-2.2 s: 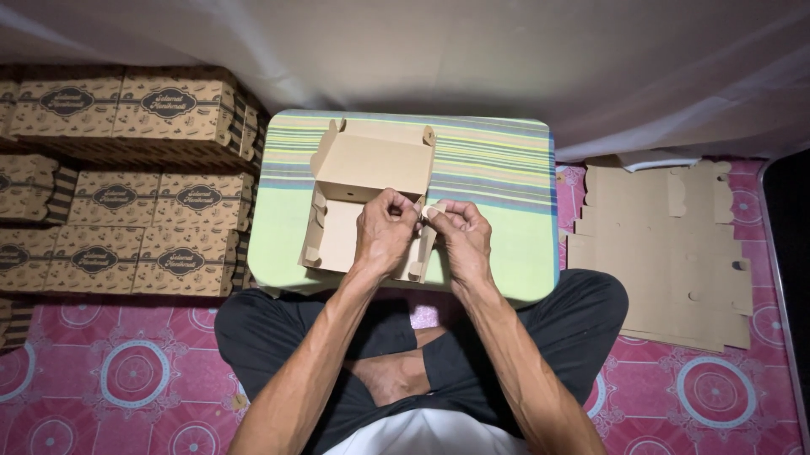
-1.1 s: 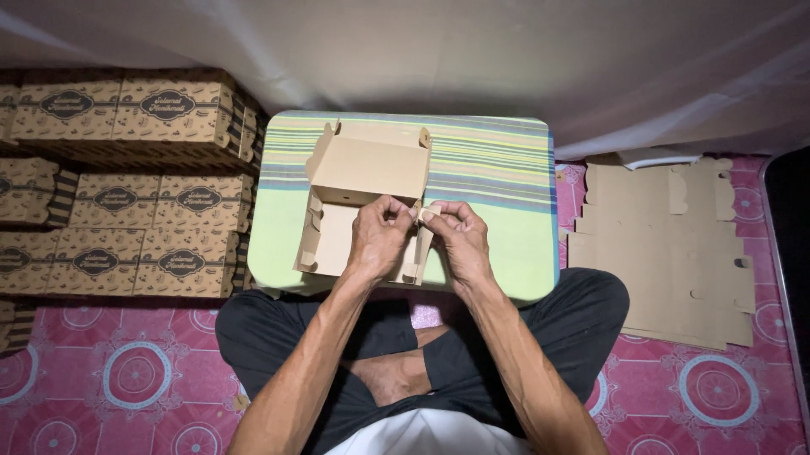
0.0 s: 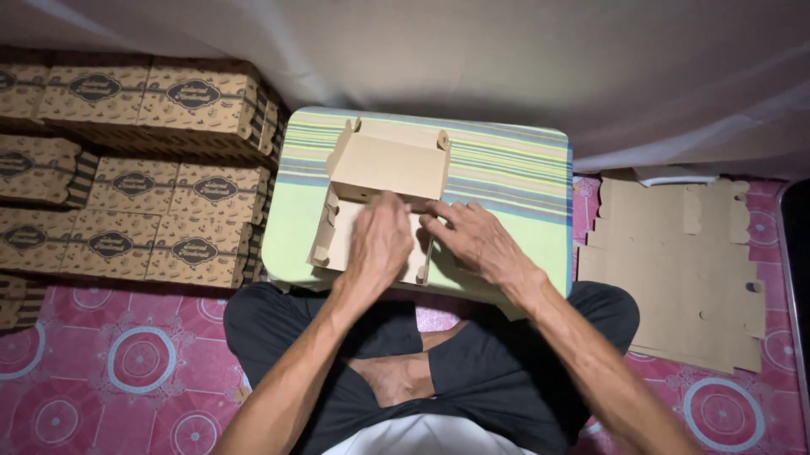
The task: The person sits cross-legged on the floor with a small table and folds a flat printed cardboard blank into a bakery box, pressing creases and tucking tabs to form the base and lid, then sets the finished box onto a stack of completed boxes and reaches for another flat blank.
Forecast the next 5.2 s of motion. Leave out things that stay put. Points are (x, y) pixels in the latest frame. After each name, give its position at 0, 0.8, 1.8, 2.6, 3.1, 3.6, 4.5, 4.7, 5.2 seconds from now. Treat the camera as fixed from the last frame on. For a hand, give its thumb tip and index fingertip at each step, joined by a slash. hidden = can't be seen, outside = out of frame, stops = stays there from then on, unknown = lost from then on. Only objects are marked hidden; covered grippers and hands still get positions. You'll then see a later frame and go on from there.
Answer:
left hand: (402, 209)/(403, 216) (335, 195)/(330, 206) (342, 256)/(318, 278) (324, 174)/(300, 110) (314, 175)/(323, 136) (314, 186)/(324, 137) (309, 168)/(308, 162) (311, 164)/(307, 161) (315, 169)/(314, 168)
right hand: (446, 230)/(423, 218) (435, 225)/(448, 234) (448, 284)/(440, 267) (458, 167)/(462, 125) (455, 157)/(459, 133) (318, 177)/(322, 164) (329, 167)/(328, 176) stops

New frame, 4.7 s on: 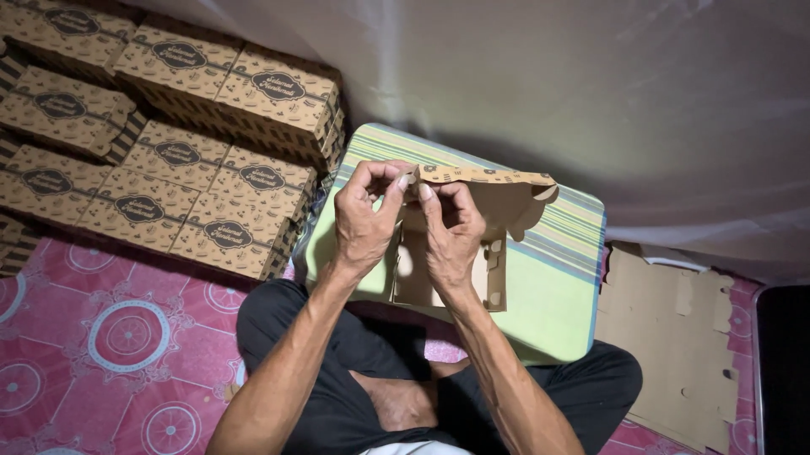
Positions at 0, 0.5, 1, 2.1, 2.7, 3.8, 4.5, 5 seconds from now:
printed cardboard bakery box: (458, 234) (457, 235) (457, 236) (462, 235) (465, 236) (456, 218) stops
left hand: (409, 178)/(405, 175) (412, 184)/(410, 183) (412, 186)/(410, 185) (400, 187)/(405, 176) (425, 190)/(414, 181) (432, 155)/(415, 142) (521, 192)/(518, 190) (518, 200)/(521, 202)
right hand: (426, 188)/(422, 193) (424, 189)/(424, 190) (434, 191)/(424, 195) (432, 188)/(427, 191) (427, 187)/(433, 189) (538, 193)/(546, 186) (541, 195)/(540, 194) (546, 199)/(539, 199)

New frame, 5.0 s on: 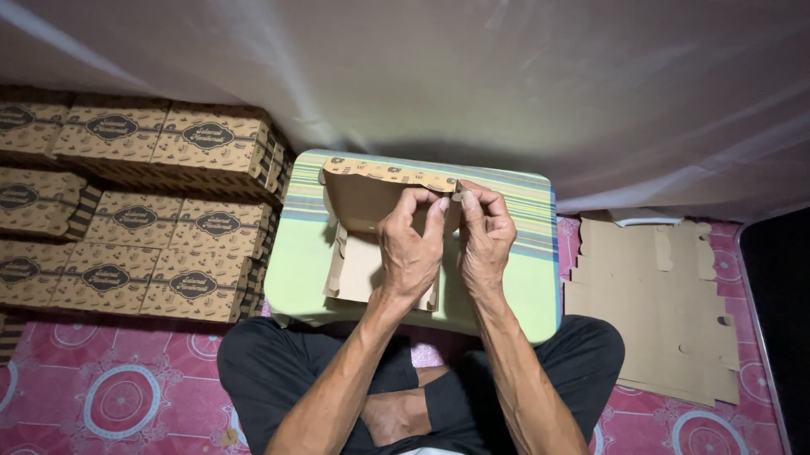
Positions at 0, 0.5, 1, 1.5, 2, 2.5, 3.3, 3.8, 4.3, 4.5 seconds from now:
printed cardboard bakery box: (385, 233) (389, 229) (385, 230) (383, 231) (385, 235) (394, 235) (394, 238) (394, 255) (394, 263) (393, 266)
left hand: (440, 204)/(442, 205) (447, 204)/(449, 204) (445, 203)/(444, 199) (440, 205)/(441, 202) (440, 215)/(438, 210) (342, 194)/(316, 170) (328, 188)/(334, 183) (329, 228)/(338, 198) (341, 291)/(359, 275) (344, 294)/(356, 277)
right hand: (469, 196)/(465, 197) (468, 190)/(464, 193) (461, 203)/(459, 195) (455, 211)/(458, 195) (448, 208)/(469, 182) (462, 192)/(459, 180) (465, 193)/(463, 182) (461, 221)/(456, 197) (452, 282)/(437, 271) (451, 288)/(435, 276)

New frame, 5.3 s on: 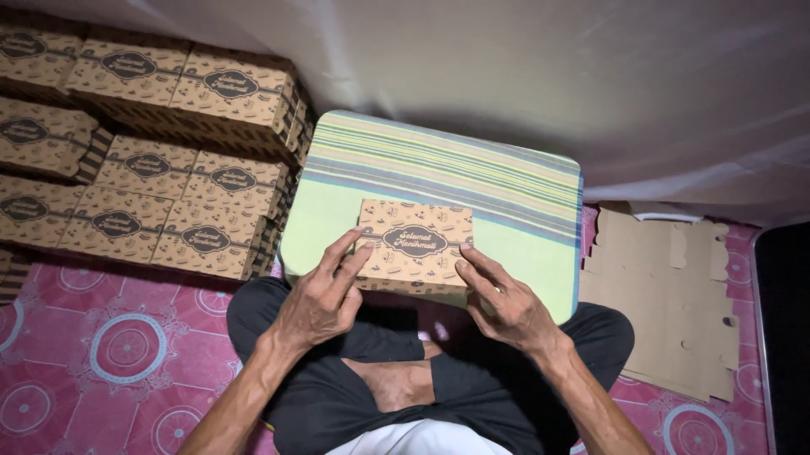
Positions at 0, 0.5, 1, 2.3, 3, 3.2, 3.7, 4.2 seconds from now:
left hand: (350, 278)/(374, 248) (353, 284)/(374, 248) (350, 283)/(372, 249) (405, 286)/(420, 273) (354, 265)/(349, 279) (357, 239)/(352, 255) (357, 232)/(357, 248) (417, 287)/(422, 256)
right hand: (473, 289)/(455, 261) (470, 298)/(455, 267) (469, 292)/(452, 266) (450, 289)/(440, 261) (431, 243)/(466, 203) (427, 245)/(464, 200) (447, 239)/(468, 200) (461, 237)/(478, 206)

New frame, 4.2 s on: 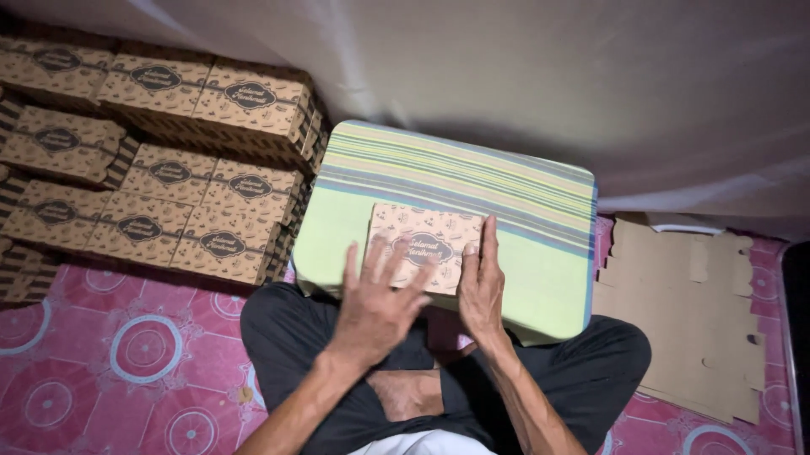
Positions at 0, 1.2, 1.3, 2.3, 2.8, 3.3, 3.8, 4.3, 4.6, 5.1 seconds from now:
left hand: (429, 294)/(434, 263) (431, 253)/(433, 230) (440, 233)/(441, 219) (353, 201)/(365, 199) (432, 295)/(418, 253) (383, 296)/(363, 262) (409, 303)/(400, 270) (370, 294)/(375, 265) (430, 309)/(438, 293) (368, 288)/(374, 275)
right hand: (473, 244)/(491, 213) (486, 242)/(495, 226) (480, 233)/(492, 214) (473, 232)/(476, 206) (473, 233)/(478, 206) (462, 272)/(482, 236) (432, 307)/(433, 280) (464, 327)/(439, 292) (446, 312)/(439, 301) (463, 313)/(457, 300)

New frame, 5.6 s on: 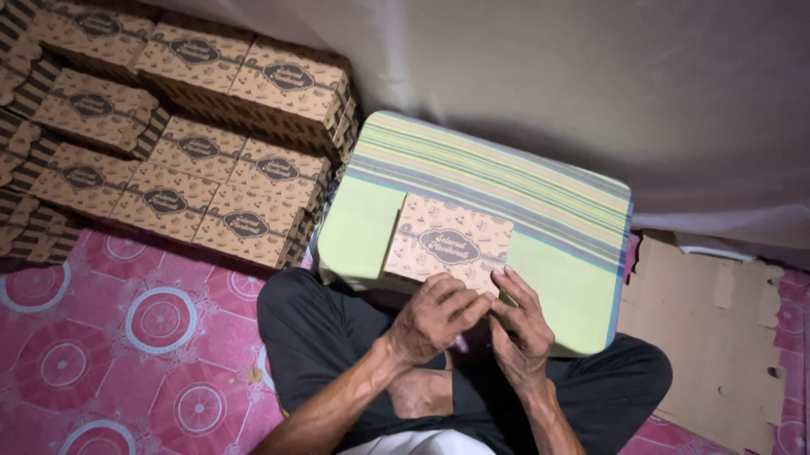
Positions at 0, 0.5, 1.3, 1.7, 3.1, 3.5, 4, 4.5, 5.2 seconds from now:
printed cardboard bakery box: (448, 248) (450, 249) (449, 250) (448, 250) (449, 253) (435, 264) (348, 275) (94, 239) (49, 182)
left hand: (478, 315)/(491, 297) (375, 276)/(387, 270) (383, 278)/(381, 280) (387, 281)/(381, 279) (384, 285)/(372, 261) (376, 307)/(368, 281) (373, 327)/(374, 305) (102, 275)/(99, 281) (45, 220)/(90, 213)
right hand: (485, 317)/(485, 304) (485, 315)/(483, 300) (493, 310)/(499, 296) (494, 311)/(497, 296) (484, 313)/(539, 237) (455, 321)/(499, 238) (369, 327)/(409, 257) (381, 321)/(384, 255) (386, 306)/(376, 267)

